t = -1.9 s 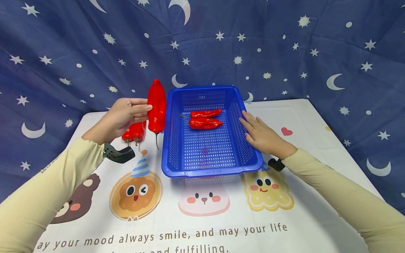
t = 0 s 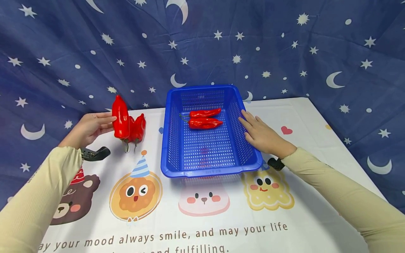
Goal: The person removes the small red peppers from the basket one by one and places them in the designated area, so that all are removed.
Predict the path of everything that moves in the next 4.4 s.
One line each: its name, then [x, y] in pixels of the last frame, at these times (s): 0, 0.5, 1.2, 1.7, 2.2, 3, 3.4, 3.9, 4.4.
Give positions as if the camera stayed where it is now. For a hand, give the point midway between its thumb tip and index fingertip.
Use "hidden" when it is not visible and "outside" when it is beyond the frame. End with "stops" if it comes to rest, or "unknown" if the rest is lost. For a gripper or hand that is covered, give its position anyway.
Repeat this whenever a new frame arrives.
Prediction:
red pepper: [121, 119] [117, 121] [114, 124] [113, 127] [115, 130] stops
left hand: [117, 115] [115, 118] [110, 122] [108, 125] [109, 127] [109, 129] [106, 129] [110, 131] [109, 130]

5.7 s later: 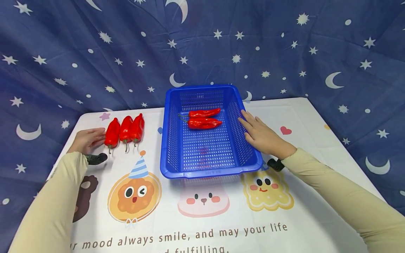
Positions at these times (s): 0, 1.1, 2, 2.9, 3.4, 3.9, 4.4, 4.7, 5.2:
left hand: [103, 129] [94, 123] [100, 121] [112, 123] [121, 124] [132, 126] [142, 128] [148, 129] [157, 129]

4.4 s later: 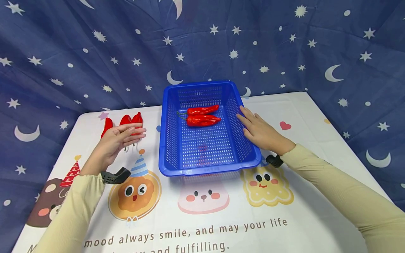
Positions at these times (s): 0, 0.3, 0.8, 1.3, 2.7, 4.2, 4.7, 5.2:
left hand: [140, 127] [146, 127] [155, 128] [154, 124] [183, 107] [194, 106] [195, 108] [195, 109]

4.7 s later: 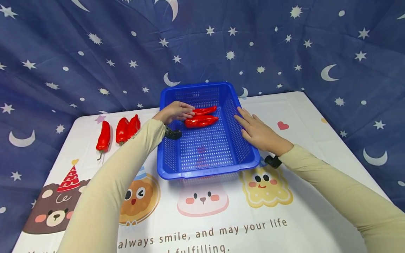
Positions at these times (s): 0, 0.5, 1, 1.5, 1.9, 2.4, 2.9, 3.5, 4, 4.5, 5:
red pepper: [201, 122] [201, 122] [201, 123] [201, 123] [202, 123] [202, 124] [202, 124] [202, 125] [206, 127] stops
left hand: [192, 109] [193, 111] [193, 117] [194, 120] [194, 123] [195, 126] [195, 127] [195, 128] [197, 127] [196, 129] [196, 131]

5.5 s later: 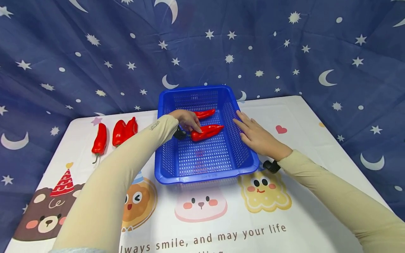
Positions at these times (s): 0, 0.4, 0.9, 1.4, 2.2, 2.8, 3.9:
red pepper: [206, 132] [207, 132] [208, 133] [209, 124] [195, 106] [169, 105] [99, 120]
left hand: [202, 132] [206, 131] [206, 132] [207, 122] [192, 105] [164, 106] [99, 120]

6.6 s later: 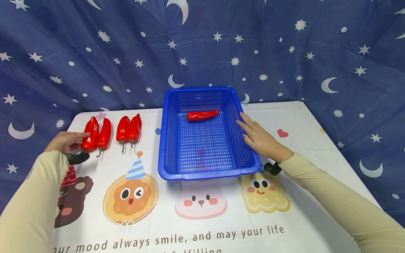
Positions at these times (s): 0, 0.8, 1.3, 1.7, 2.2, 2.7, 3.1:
left hand: [83, 135] [84, 135] [84, 135] [80, 131] [76, 124] [77, 119] [93, 112]

